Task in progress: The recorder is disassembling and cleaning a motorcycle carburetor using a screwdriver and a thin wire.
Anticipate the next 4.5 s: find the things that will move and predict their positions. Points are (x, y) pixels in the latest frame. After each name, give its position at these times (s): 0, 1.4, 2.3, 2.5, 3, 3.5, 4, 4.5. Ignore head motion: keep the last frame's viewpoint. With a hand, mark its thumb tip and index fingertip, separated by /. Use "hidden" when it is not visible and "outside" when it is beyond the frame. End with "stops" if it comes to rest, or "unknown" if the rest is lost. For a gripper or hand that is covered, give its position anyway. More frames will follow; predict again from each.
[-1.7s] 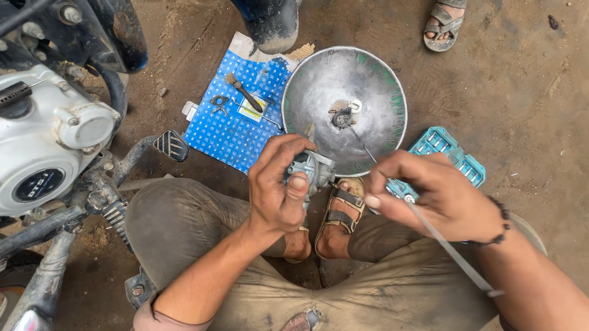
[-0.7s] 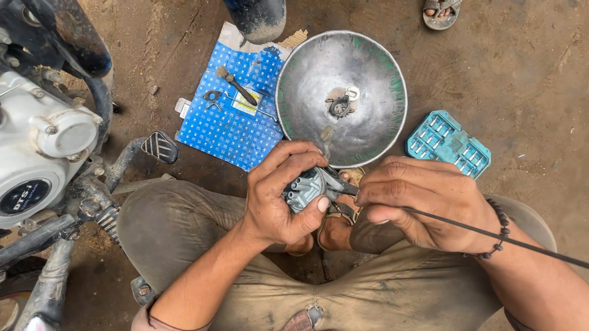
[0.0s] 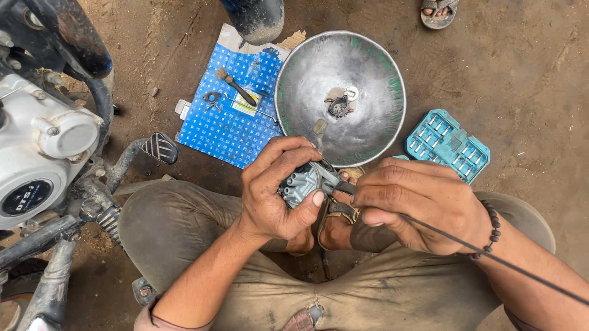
grey metal carburetor body: (308, 184) (321, 203) (303, 160) (296, 158) (295, 159) (292, 162) (294, 166) (292, 161)
long thin metal rod with hooked end: (460, 242) hidden (416, 185) (428, 250) (382, 236) (380, 228) (393, 236) (426, 211)
left hand: (321, 193)/(315, 154) (314, 212)/(343, 184) (274, 143)/(313, 138) (269, 146)/(304, 134) (264, 141)/(299, 137) (260, 145)/(298, 140) (266, 155)/(293, 134) (258, 149)/(292, 134)
right hand: (359, 217)/(357, 193) (397, 203)/(381, 181) (369, 147)/(359, 127) (354, 208)/(342, 187) (327, 200)/(317, 177) (343, 187)/(340, 175) (329, 208)/(322, 187) (356, 192)/(348, 183)

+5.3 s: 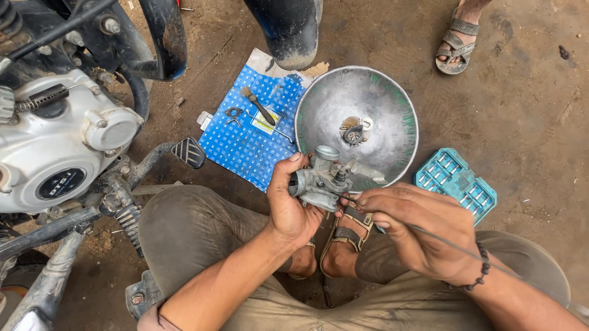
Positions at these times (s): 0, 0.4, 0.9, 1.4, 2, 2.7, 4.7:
grey metal carburetor body: (322, 181) (316, 179) (324, 185) (328, 189) (323, 184) (325, 188) (351, 185)
long thin metal rod with hooked end: (446, 242) (445, 237) (445, 259) (461, 219) (419, 261) (429, 265) hidden
left hand: (294, 156)/(331, 159) (286, 152)/(325, 155) (297, 164)/(325, 152) (304, 172)/(330, 155) (298, 169)/(327, 154) (297, 162)/(331, 161) (346, 178)/(370, 171)
right hand: (373, 214)/(369, 201) (370, 210)/(361, 197) (371, 215)/(369, 204) (390, 206)/(381, 206) (359, 226)/(358, 207) (361, 228)/(360, 205) (438, 199)/(422, 207)

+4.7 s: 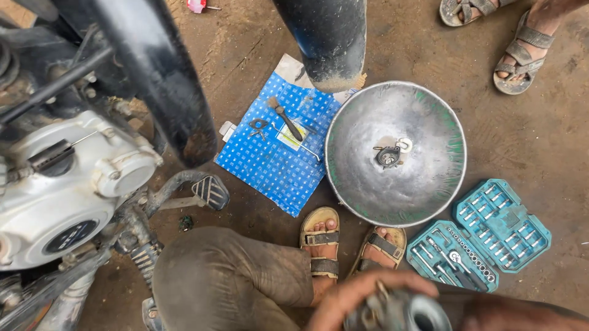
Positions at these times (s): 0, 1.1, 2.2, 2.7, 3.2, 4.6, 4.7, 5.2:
grey metal carburetor body: (398, 314) hidden hidden (366, 263) (378, 270) (360, 281) (345, 268) (348, 258)
long thin metal rod with hooked end: hidden (555, 283) hidden outside (482, 330) outside outside outside

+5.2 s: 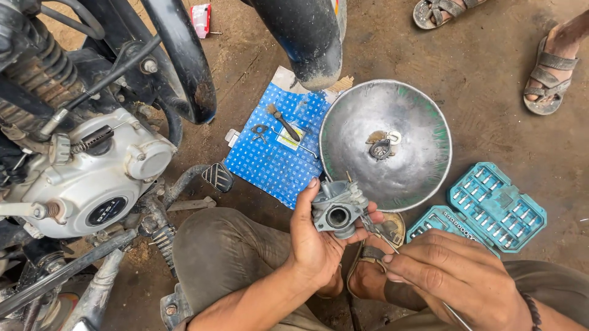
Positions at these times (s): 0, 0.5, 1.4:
long thin metal rod with hooked end: (434, 294) (440, 289) (408, 291)
right hand: (393, 283)/(389, 258) (389, 283)/(381, 240) (369, 269)/(360, 234)

